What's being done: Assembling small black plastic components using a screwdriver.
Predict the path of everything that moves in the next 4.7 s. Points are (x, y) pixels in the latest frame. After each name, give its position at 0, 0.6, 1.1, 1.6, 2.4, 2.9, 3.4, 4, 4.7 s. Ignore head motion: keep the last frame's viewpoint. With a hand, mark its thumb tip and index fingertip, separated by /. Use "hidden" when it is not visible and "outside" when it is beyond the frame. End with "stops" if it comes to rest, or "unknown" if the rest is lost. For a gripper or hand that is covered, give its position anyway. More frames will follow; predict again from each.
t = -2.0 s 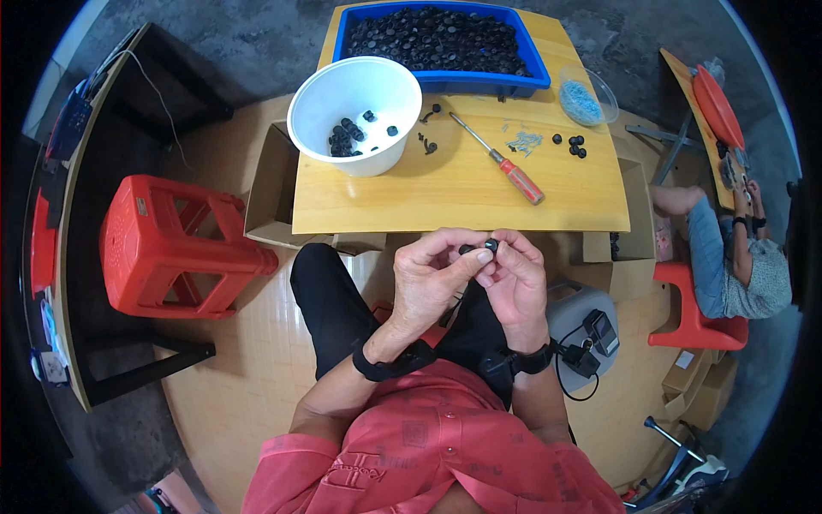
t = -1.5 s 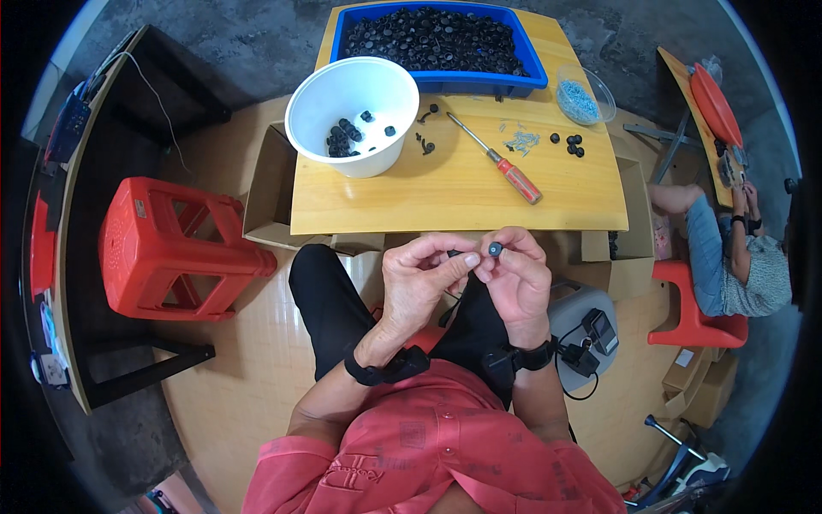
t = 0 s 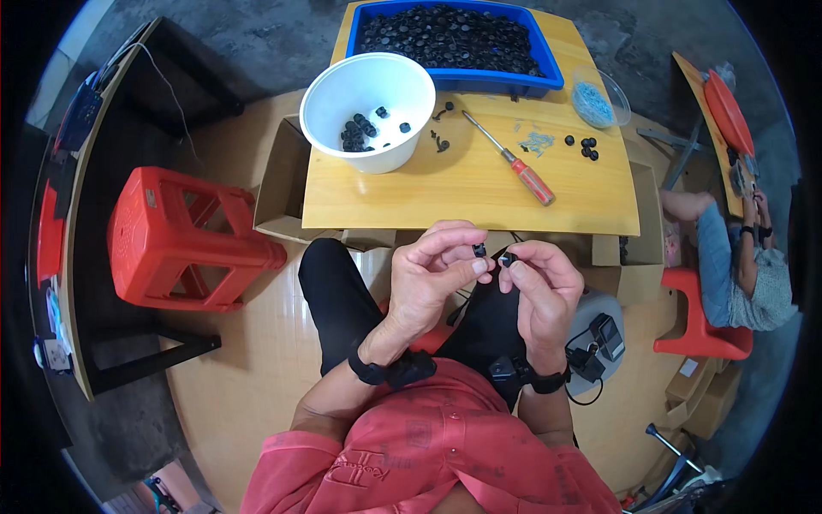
small black plastic insert: (507, 260) (498, 263) (495, 258) (489, 250) stops
left hand: (482, 269)/(480, 237) (465, 267)/(476, 238) (458, 253)/(473, 232) (460, 249)/(467, 237) (465, 251)/(467, 239) (467, 250)/(469, 238) (469, 250)/(471, 237) (468, 247)/(471, 235) (474, 256)/(474, 240)
right hand: (515, 267)/(517, 249) (507, 274)/(513, 254) (499, 267)/(508, 252) (495, 258)/(505, 245) (497, 254)/(506, 243) stops

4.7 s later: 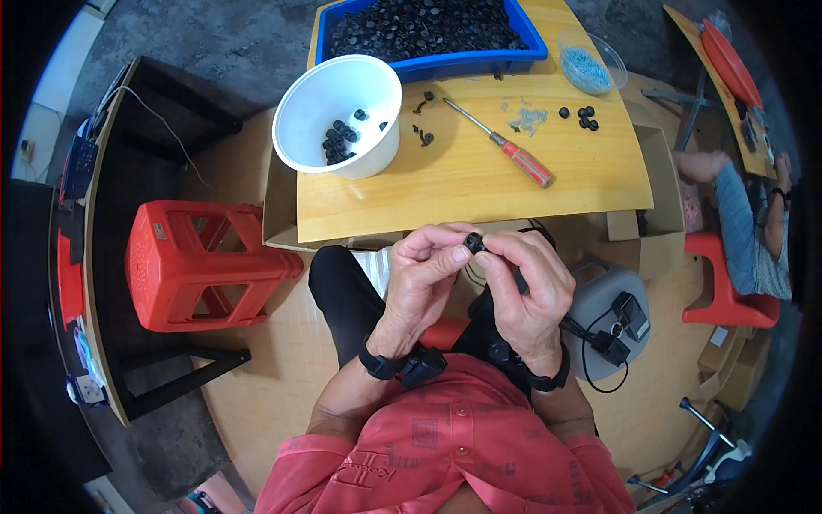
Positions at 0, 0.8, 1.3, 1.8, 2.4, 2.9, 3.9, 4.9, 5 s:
small black round plastic cap: (474, 242) (473, 257) (472, 255) (464, 242) (466, 238) (467, 241) (463, 248) (459, 234) (458, 236)
left hand: (463, 257)/(461, 240) (465, 275)/(461, 257) (460, 270)/(459, 253) (453, 251)/(454, 239) (459, 256)/(454, 238) (461, 258)/(453, 234) (440, 246)/(462, 225) (437, 235)/(456, 224) (436, 235)/(455, 225)
right hand: (489, 252)/(496, 243) (484, 265)/(493, 253) (478, 265)/(488, 253) (470, 251)/(477, 238) (476, 248)/(482, 232) (476, 250)/(483, 237) (502, 254)/(510, 236) (477, 247)/(485, 224) (475, 246)/(484, 226)

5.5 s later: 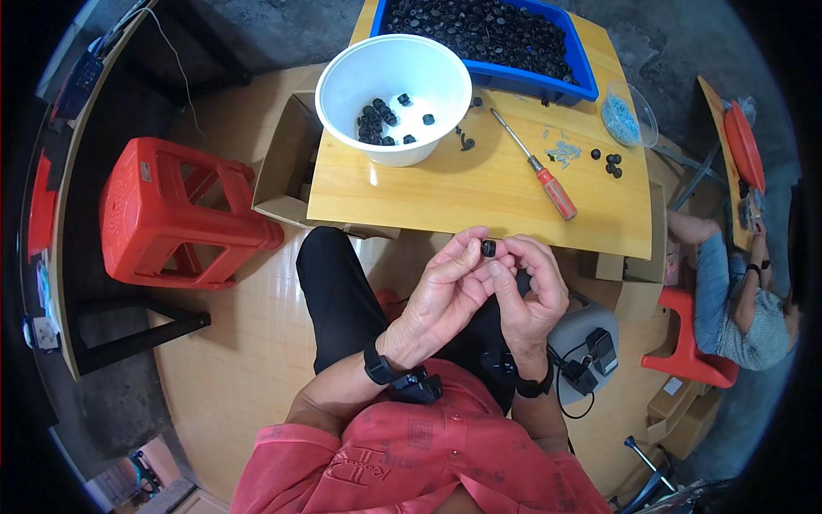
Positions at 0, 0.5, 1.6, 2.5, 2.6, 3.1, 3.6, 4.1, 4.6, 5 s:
small black round plastic cap: (488, 248) (485, 246) (490, 243) (491, 242) (492, 242) (504, 258) (510, 298) (509, 307) (503, 282) (495, 268)
left hand: (469, 244)/(485, 230) (468, 239)/(472, 227) (477, 236)/(487, 231) (474, 235)/(489, 233) (475, 235)/(490, 232) (488, 258)/(504, 243) (491, 293)/(510, 283) (491, 303)/(513, 290) (493, 288)/(504, 265) (483, 274)/(492, 252)
right hand: (497, 262)/(513, 243) (488, 264)/(506, 244) (496, 257)/(511, 238) (495, 254)/(508, 233) (495, 255)/(509, 233) (506, 272)/(519, 256) (521, 310)/(527, 298) (517, 316)/(526, 304) (512, 289)/(517, 276) (515, 274)/(514, 261)

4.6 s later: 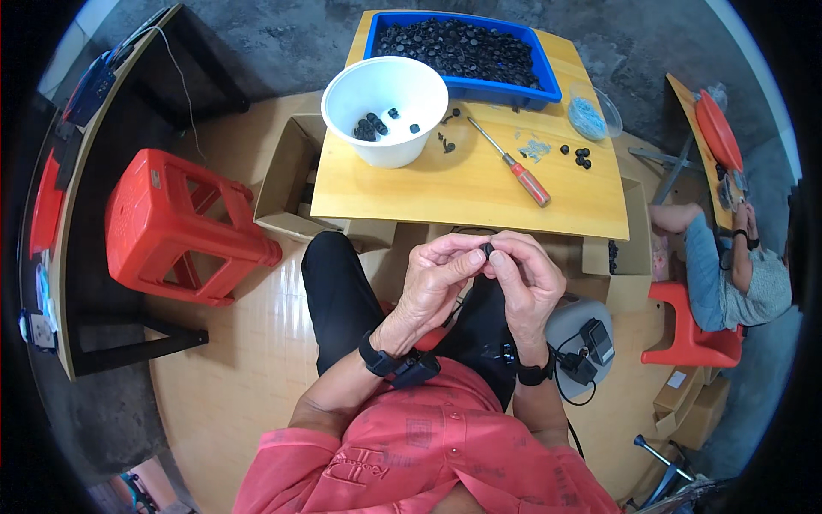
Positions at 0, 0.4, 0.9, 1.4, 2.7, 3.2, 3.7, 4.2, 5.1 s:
small black round plastic cap: (487, 251) (479, 240) (473, 231) (486, 238) (486, 250) (485, 251) (505, 276) (501, 276) (459, 196)
left hand: (477, 256)/(486, 237) (468, 246)/(475, 228) (459, 230)/(476, 216) (476, 251)/(485, 223) (490, 264)/(485, 237) (491, 264)/(484, 243) (506, 285)/(503, 266) (498, 282)/(496, 265) (456, 201)/(464, 184)
right hand: (495, 256)/(498, 245) (497, 245)/(494, 233) (490, 246)/(493, 230) (487, 250)/(495, 230) (500, 242)/(485, 252) (510, 240)/(490, 242) (544, 260)/(463, 257) (535, 252)/(461, 249) (520, 183)/(522, 176)

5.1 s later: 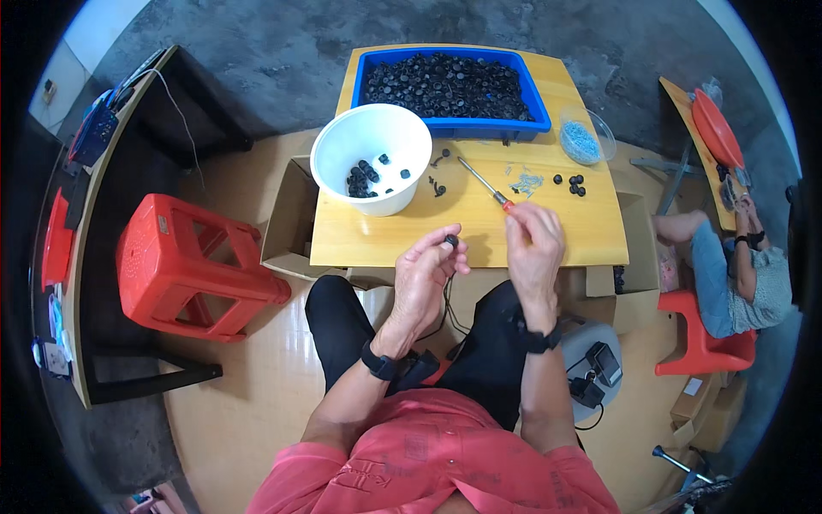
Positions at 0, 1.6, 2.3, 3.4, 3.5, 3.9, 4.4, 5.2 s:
small black round plastic cap: (451, 240) (440, 222) (445, 219) (449, 220) (449, 218) (449, 219) (446, 220) (436, 213)
red-handled screwdriver: (501, 199) (476, 301) (480, 298) (483, 299) (484, 295) (483, 300) (481, 298) (465, 291)
left hand: (447, 246)/(456, 228) (432, 227)/(435, 213) (437, 219)/(444, 206) (439, 218)/(449, 209) (439, 219)/(451, 210) (440, 217)/(450, 207) (438, 214)/(453, 207) (428, 208)/(440, 203)
right hand: (511, 222)/(514, 215) (483, 318)/(485, 300) (487, 315)/(487, 296) (486, 318)/(489, 299) (487, 315)/(490, 296) (486, 320)/(489, 302) (484, 317)/(487, 298) (472, 308)/(470, 289)

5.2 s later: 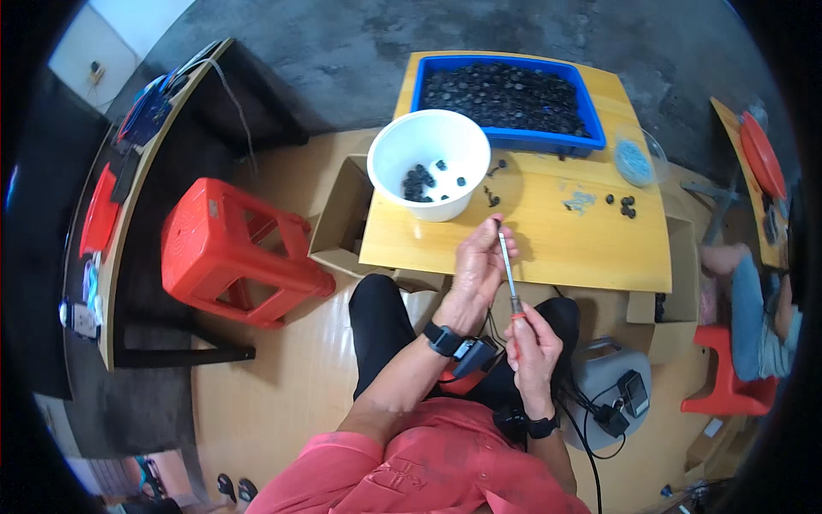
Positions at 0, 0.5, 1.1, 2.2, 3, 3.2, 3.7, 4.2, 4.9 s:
small black round plastic cap: (497, 224) (510, 224) (515, 225) (511, 225) (514, 223) (534, 246) (521, 224) stops
red-handled screwdriver: (516, 305) (531, 305) (535, 307) (535, 303) (533, 305) (554, 276) (544, 306) stops
left hand: (490, 218)/(502, 214) (500, 220)/(511, 214) (505, 222)/(516, 216) (502, 220)/(516, 219) (508, 220)/(521, 218) (528, 242)/(538, 242) (513, 221)/(521, 213) (510, 225)/(520, 217) (517, 222)/(526, 217)
right hand: (519, 323)/(521, 304) (532, 324)/(536, 305) (535, 327)/(541, 310) (538, 322)/(545, 305) (533, 323)/(542, 305) (554, 294)/(560, 277) (546, 324)/(552, 307) stops

